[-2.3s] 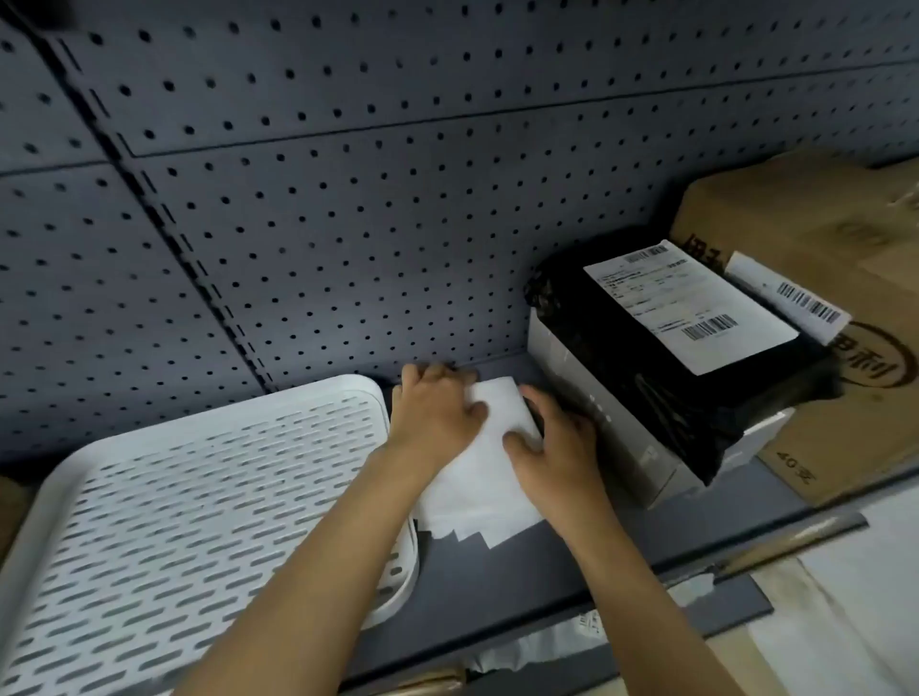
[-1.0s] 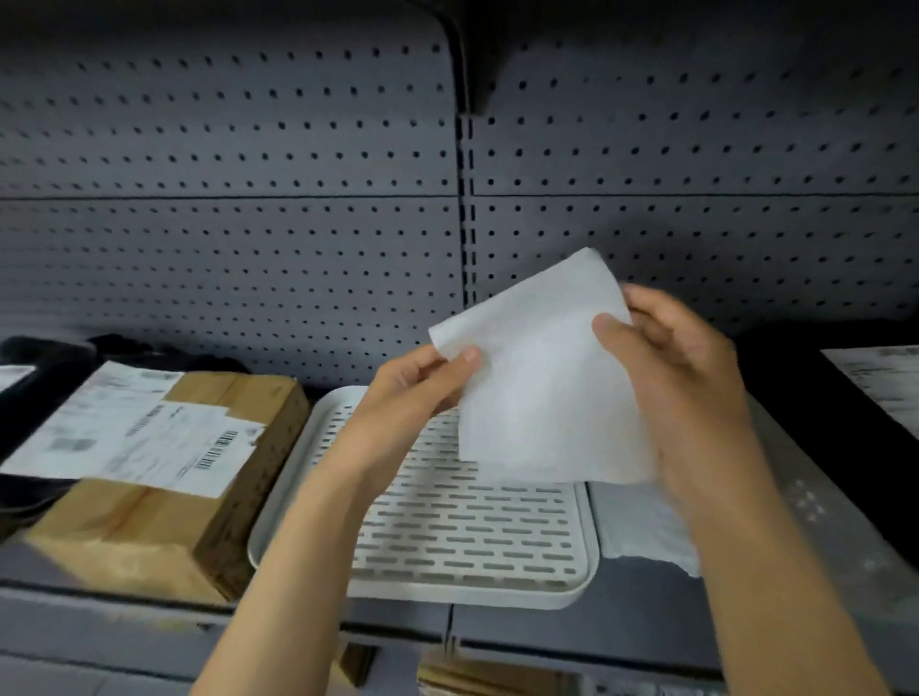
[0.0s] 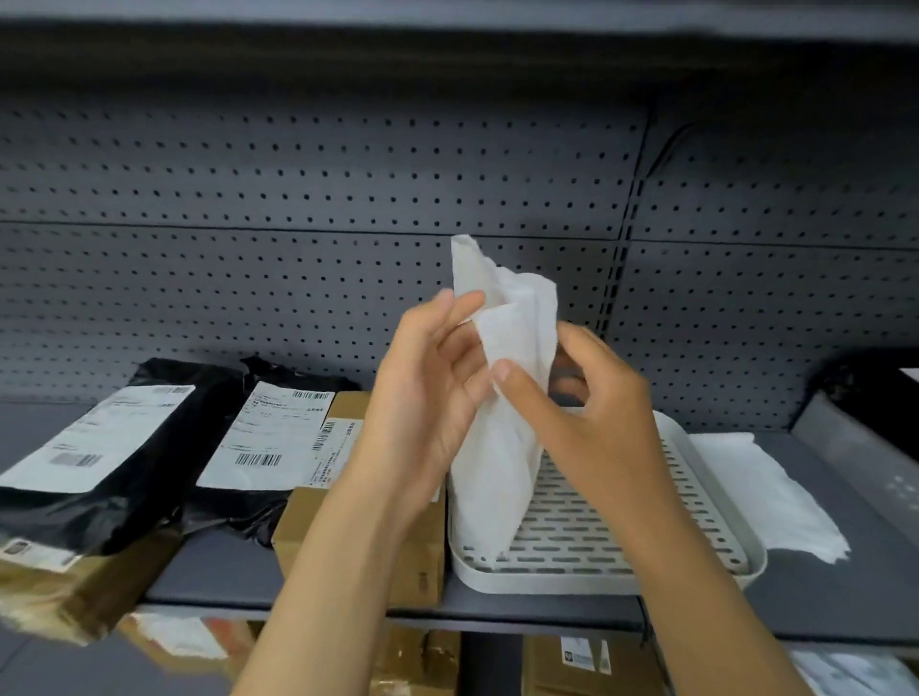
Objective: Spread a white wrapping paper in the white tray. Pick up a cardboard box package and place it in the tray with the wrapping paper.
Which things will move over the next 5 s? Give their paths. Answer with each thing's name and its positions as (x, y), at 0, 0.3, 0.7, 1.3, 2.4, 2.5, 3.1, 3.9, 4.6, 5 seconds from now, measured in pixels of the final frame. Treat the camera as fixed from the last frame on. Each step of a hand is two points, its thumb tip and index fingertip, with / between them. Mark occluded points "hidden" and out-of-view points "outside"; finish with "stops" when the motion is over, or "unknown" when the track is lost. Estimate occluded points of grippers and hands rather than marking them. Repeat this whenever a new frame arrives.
white wrapping paper sheet: (503, 387) (520, 415) (613, 433) (604, 453) (581, 492) (579, 495) (589, 499) stops
wide cardboard box with label: (352, 502) (352, 502) (352, 502) (352, 502) (352, 502) (352, 502) (352, 502) (352, 502) (389, 480) (415, 404)
left hand: (452, 298)/(499, 306) (520, 329)/(528, 339) (488, 285)/(497, 301) (446, 343)/(438, 339) (553, 454)/(529, 421) (549, 459)/(526, 425) (534, 335)/(544, 308) (312, 394)/(323, 376) (325, 411)/(327, 380) (317, 320)/(308, 287)
right hand: (502, 366)/(504, 329) (524, 338)/(523, 374) (659, 302)/(680, 369) (706, 358)/(725, 393) (593, 460)/(586, 431) (598, 460)/(592, 432) (541, 341)/(534, 312) (428, 401)/(436, 367) (427, 428)/(429, 410) (456, 350)/(455, 308)

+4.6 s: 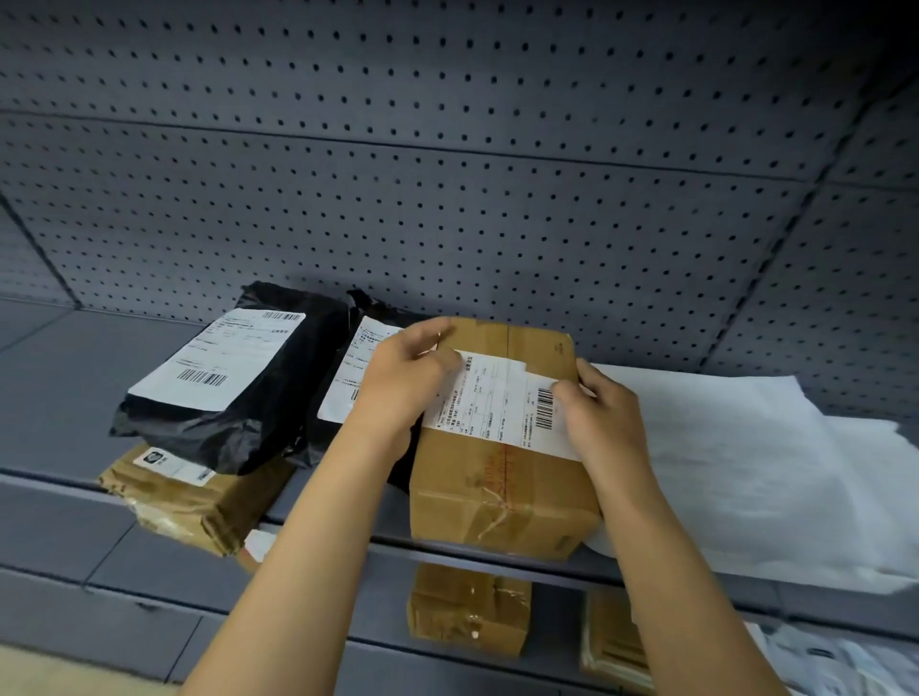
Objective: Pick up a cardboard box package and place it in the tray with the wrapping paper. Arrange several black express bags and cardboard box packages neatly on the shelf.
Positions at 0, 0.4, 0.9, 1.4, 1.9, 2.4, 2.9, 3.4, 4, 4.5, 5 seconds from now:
wide cardboard box with label: (503, 431) (558, 354) (746, 384) (718, 444) (688, 434) (670, 441) (695, 406) stops
black express bag with label: (233, 373) (233, 373) (233, 373) (233, 373) (233, 373) (233, 373) (233, 373) (233, 373) (276, 378) (129, 310) outside
left hand: (457, 352)/(455, 320) (496, 248)/(478, 209) (714, 280)/(694, 245) (747, 351)/(694, 326) (710, 362)/(682, 328) (692, 363)/(654, 333) (488, 267)/(493, 233) (87, 232)/(96, 205) (211, 335)/(239, 357) (14, 255)/(49, 275) outside
right hand: (562, 382)/(557, 362) (650, 297)/(652, 246) (876, 329)/(877, 319) (827, 384)/(804, 370) (799, 369)/(790, 346) (792, 369)/(800, 341) (616, 266)/(619, 217) (270, 284)/(276, 231) (272, 336)/(308, 297) (94, 257)/(128, 212) outside

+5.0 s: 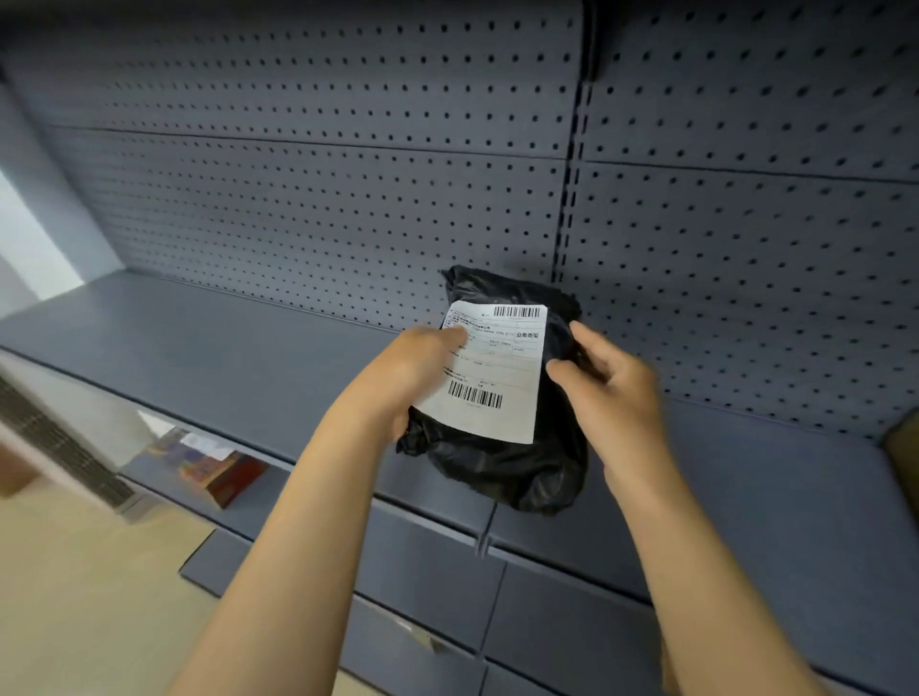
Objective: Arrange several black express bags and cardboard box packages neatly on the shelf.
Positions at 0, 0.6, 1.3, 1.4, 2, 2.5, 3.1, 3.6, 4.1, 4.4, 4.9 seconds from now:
black express bag with label: (500, 387) (410, 420) (452, 431) stops
long taped cardboard box: (905, 459) (905, 459) (905, 459) (905, 459) outside outside (732, 445) (417, 397) (397, 415) (378, 401) (378, 401)
left hand: (461, 334)/(485, 363) (414, 407)/(381, 371) (678, 323)/(678, 287) (766, 346)/(760, 308) outside outside (747, 398)/(747, 370) (393, 362)/(398, 344) (375, 342)/(350, 293) (471, 263)/(465, 226) outside/(916, 312)
right hand: (553, 366)/(571, 318) (446, 402)/(472, 366) (730, 372)/(744, 311) (831, 398)/(845, 334) outside outside (874, 415)/(878, 347) (454, 367)/(456, 319) (435, 365)/(438, 336) (537, 334)/(539, 299) outside

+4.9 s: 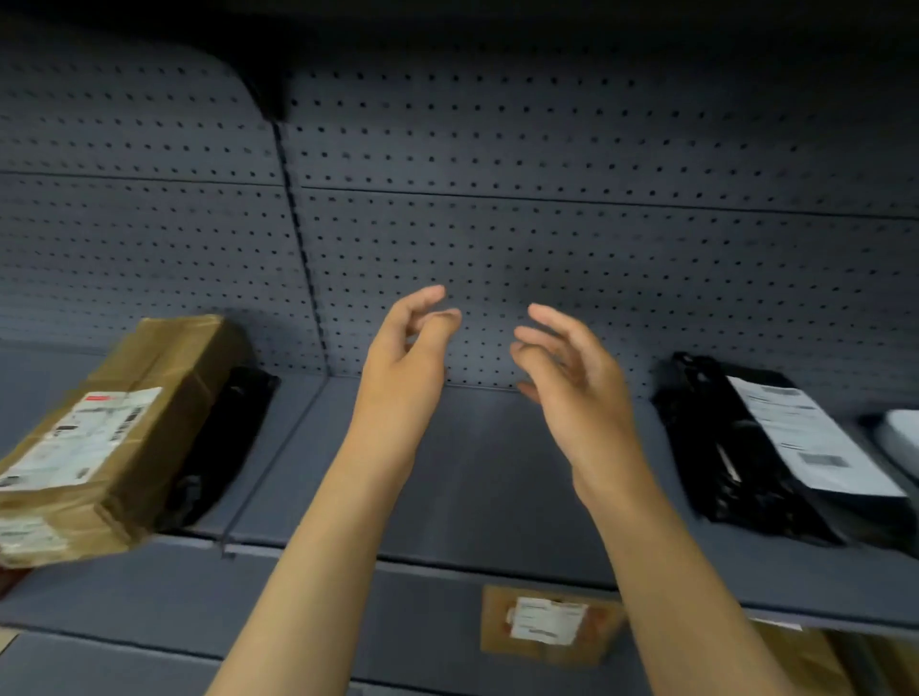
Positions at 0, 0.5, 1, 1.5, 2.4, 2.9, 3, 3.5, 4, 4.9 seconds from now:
black express bag with label: (783, 448) (783, 448) (733, 452) (662, 372) (311, 437) (303, 451) (286, 447) stops
small black express bag with label: hidden hidden hidden (744, 457) (744, 457) (744, 457) (744, 457) (744, 457) (744, 457) (711, 420)
left hand: (449, 306)/(452, 285) (796, 378)/(741, 341) (795, 437)/(775, 412) (684, 350)/(667, 310) (252, 429)/(256, 393) (296, 396)/(278, 342) (320, 360)/(307, 312) (517, 306)/(514, 271) (701, 348)/(688, 320) (699, 391)/(701, 386)
right hand: (516, 341)/(524, 302) (897, 390)/(893, 350) (845, 446)/(822, 441) (764, 364)/(761, 313) (309, 429)/(291, 409) (321, 412)/(314, 397) (339, 387)/(330, 370) (554, 327)/(549, 291) (816, 357)/(811, 323) (761, 394)/(767, 370)

